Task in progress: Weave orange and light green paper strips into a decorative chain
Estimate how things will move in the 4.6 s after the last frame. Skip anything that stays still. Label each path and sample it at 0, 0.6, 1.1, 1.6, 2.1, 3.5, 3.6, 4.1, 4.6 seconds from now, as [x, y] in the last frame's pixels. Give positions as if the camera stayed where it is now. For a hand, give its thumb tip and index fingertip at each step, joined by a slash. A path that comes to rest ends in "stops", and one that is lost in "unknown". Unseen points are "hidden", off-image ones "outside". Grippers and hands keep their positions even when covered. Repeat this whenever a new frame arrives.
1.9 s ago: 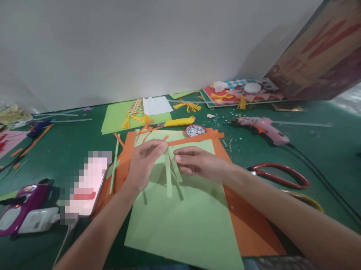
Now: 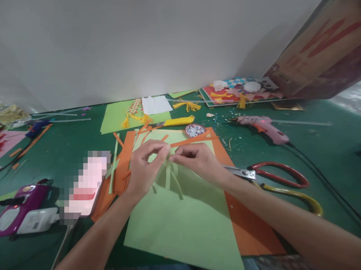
folded orange paper strip: [189, 140] [174, 129] [191, 148] [194, 139] [194, 142] [191, 137] [190, 137] [191, 137] [190, 134]
folded light green paper strip: [168, 171] [161, 153] [169, 163] [177, 162] [178, 164] [182, 167] [183, 169] [184, 171] [179, 164]
folded light green paper strip: [174, 170] [167, 161] [174, 167] [181, 161] [183, 166] [187, 166] [189, 169] [191, 171] [187, 163]
left hand: [168, 147]/[170, 155] [156, 138]/[157, 145] [165, 145]/[166, 153] [174, 151]/[173, 146] [172, 152]/[173, 152] [176, 157]/[172, 153] [176, 157]/[173, 154] [176, 156]/[171, 153] [169, 148]/[166, 146]
right hand: [167, 157]/[179, 166] [163, 163]/[176, 170] [172, 149]/[167, 142] [178, 143]/[182, 148] [177, 145]/[183, 152] [174, 151]/[185, 156] [174, 151]/[183, 156] [174, 151]/[184, 157] [174, 148]/[179, 152]

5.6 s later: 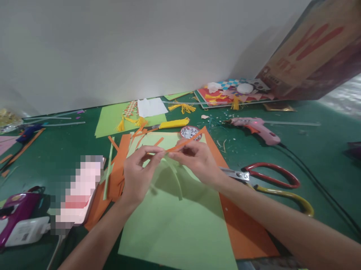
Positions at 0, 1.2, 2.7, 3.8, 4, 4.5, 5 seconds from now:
folded orange paper strip: [185, 143] [149, 122] [164, 133] [164, 136] stops
folded light green paper strip: [170, 167] [139, 150] [147, 159] [150, 149] [151, 152] [151, 155] [151, 160]
folded light green paper strip: [176, 166] [151, 158] [186, 139] [183, 141] stops
left hand: [162, 151]/[162, 154] [134, 133]/[131, 138] [143, 139]/[141, 139] [148, 141]/[146, 141] stops
right hand: [168, 153]/[173, 159] [168, 163]/[171, 167] [187, 128]/[190, 134] [185, 129]/[187, 136] stops

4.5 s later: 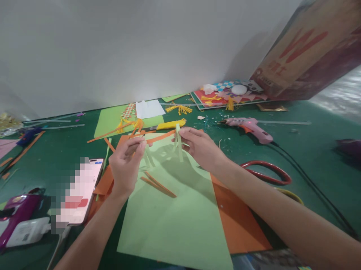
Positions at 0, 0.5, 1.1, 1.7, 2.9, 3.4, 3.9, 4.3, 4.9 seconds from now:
folded light green paper strip: [179, 143] [179, 143] [181, 142] [181, 141] [178, 150] [177, 147] stops
left hand: [145, 142]/[144, 141] [145, 142]/[144, 141] [141, 141]/[140, 139] [142, 141]/[141, 140] [143, 139]/[142, 140] [138, 137]/[137, 138] [141, 139]/[140, 139] stops
right hand: [179, 131]/[182, 135] [179, 130]/[182, 135] [181, 130]/[183, 135] [181, 129]/[184, 136] [171, 138]/[181, 141] [172, 134]/[172, 140] [173, 134]/[170, 141] [175, 133]/[169, 141] [174, 134]/[166, 140]

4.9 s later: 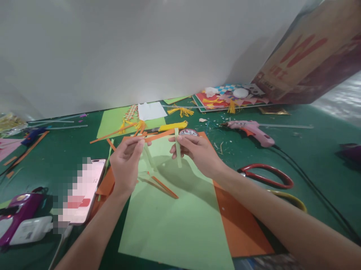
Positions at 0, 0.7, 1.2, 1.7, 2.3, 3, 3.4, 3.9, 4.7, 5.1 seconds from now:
folded orange paper strip: [161, 135] [174, 140] [176, 143] [176, 145] [178, 147] [178, 145] [178, 146] [178, 147] [182, 149] [183, 149]
folded light green paper strip: [148, 158] [153, 162] [156, 165] [157, 165] [158, 168] [158, 167] [158, 168] [158, 168] [160, 164] [160, 163]
folded light green paper strip: [178, 149] [172, 161] [165, 164] [165, 165] [165, 167] [165, 164] [165, 164] [166, 168] [166, 166] [167, 165]
left hand: [144, 140]/[143, 140] [151, 145]/[150, 145] [156, 149]/[156, 148] [156, 151]/[157, 150] [157, 152]/[158, 151] [156, 150]/[157, 150] [159, 152]/[158, 148] [161, 153]/[159, 149] [166, 155]/[164, 147] [167, 156]/[165, 149]
right hand: [176, 135]/[169, 141] [167, 146]/[160, 155] [162, 153]/[165, 163] [162, 154]/[165, 164] [159, 157]/[175, 170] [159, 161]/[175, 171] [160, 162]/[171, 173] [159, 161]/[163, 168] [168, 153]/[170, 155] [167, 152]/[170, 154]

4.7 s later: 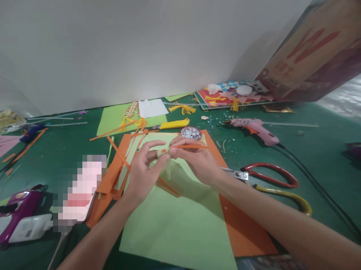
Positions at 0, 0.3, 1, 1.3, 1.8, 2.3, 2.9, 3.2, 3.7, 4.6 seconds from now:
folded light green paper strip: [161, 162] [161, 161] [165, 164] [166, 167] [170, 171] [169, 167] [170, 169] [170, 169] [170, 169] [172, 172]
folded light green paper strip: [169, 164] [169, 163] [173, 164] [173, 165] [176, 170] [175, 166] [177, 169] [177, 169] [176, 168] [178, 171]
left hand: [168, 153]/[166, 145] [169, 154]/[167, 147] [162, 152]/[164, 155] [163, 153]/[165, 151] [164, 154]/[167, 151] [164, 153]/[165, 153] [162, 151]/[164, 153] [162, 151]/[164, 154] [163, 153]/[164, 156] [165, 153]/[167, 153]

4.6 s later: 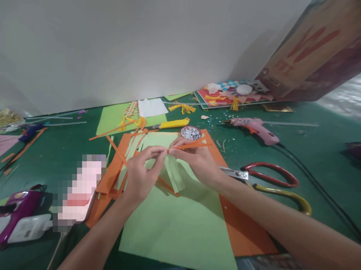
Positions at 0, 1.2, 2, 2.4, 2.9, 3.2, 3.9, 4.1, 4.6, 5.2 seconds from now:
folded orange paper strip: [186, 146] [183, 140] [179, 148] [184, 143] [183, 141] [181, 144] [182, 144] [184, 143] [184, 144] [181, 148]
folded light green paper strip: [171, 172] [168, 166] [166, 165] stops
folded light green paper strip: [178, 170] [175, 164] [175, 164] [177, 164] [176, 162] [173, 163] stops

